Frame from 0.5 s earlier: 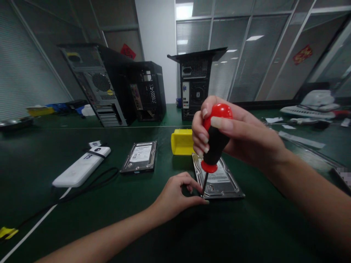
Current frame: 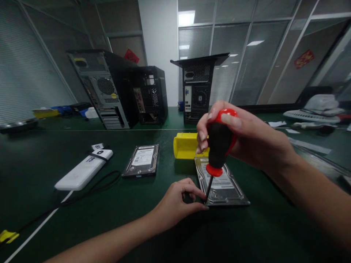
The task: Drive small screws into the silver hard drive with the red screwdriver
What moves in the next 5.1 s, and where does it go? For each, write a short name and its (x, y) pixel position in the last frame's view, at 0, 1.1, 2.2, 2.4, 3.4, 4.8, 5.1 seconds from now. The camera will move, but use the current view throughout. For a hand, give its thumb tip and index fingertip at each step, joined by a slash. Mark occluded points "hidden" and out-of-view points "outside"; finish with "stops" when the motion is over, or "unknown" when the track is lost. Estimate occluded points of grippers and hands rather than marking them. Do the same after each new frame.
right hand: (227, 120)/(212, 124) (226, 124)/(214, 131) (217, 141)/(211, 130) (220, 123)/(206, 121) (227, 130)/(213, 127) (224, 120)/(212, 120) (209, 130)/(211, 119)

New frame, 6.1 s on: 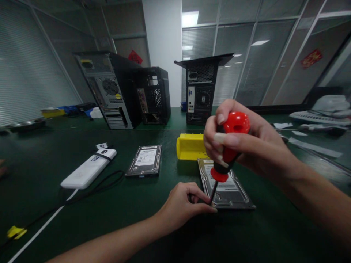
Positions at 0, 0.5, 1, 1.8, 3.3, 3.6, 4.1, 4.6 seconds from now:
right hand: (222, 140)/(220, 125) (222, 140)/(220, 127) (222, 142)/(218, 131) (232, 141)/(218, 132) (229, 140)/(216, 132) stops

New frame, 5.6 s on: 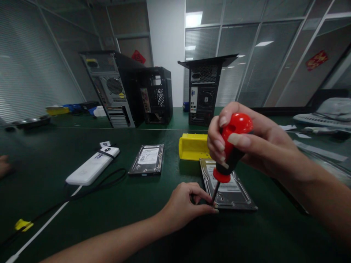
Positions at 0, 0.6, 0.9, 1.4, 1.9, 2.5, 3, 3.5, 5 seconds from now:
right hand: (234, 138)/(222, 130) (231, 141)/(222, 131) (232, 141)/(220, 132) (234, 142)/(223, 132) (233, 144)/(223, 132) (233, 145)/(223, 132) (231, 146)/(223, 134) (232, 144)/(222, 132) (238, 113)/(211, 125)

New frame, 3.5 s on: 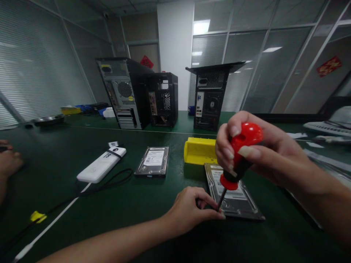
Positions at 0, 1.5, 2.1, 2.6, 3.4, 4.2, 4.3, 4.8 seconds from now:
red and black screwdriver: (239, 160) (236, 155) (238, 157) (238, 159) (237, 156) (239, 156) (237, 156) (247, 161)
left hand: (227, 219)/(220, 212) (226, 220)/(217, 212) (225, 219)/(218, 211) (225, 218)/(218, 211) (224, 223)/(215, 206) (225, 223)/(217, 209) stops
right hand: (242, 150)/(232, 139) (248, 122)/(221, 132) (246, 131)/(230, 136) (247, 138)/(230, 137) (247, 131)/(230, 133) (238, 137)/(229, 130) (245, 127)/(223, 133) (238, 142)/(239, 139)

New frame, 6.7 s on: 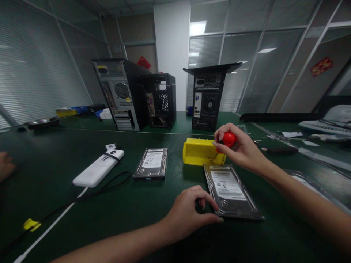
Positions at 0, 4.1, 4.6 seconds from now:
red and black screwdriver: (228, 140) hidden (252, 177)
yellow plastic parts bin: (204, 152) (211, 153) (211, 153)
right hand: (216, 146)/(221, 140) (217, 158)/(221, 154) (217, 157)/(221, 154)

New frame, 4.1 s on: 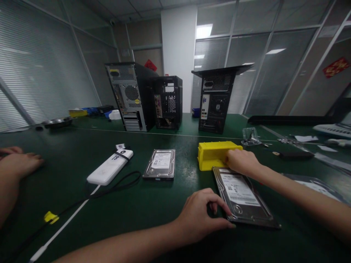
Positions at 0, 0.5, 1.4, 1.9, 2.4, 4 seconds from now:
red and black screwdriver: hidden (264, 182) (260, 157) (259, 161) (258, 162) (265, 153)
right hand: (226, 161)/(230, 157) (227, 160)/(231, 157) (250, 119)/(240, 117) (248, 123)/(237, 120) (244, 127)/(234, 121) (260, 129)/(247, 117)

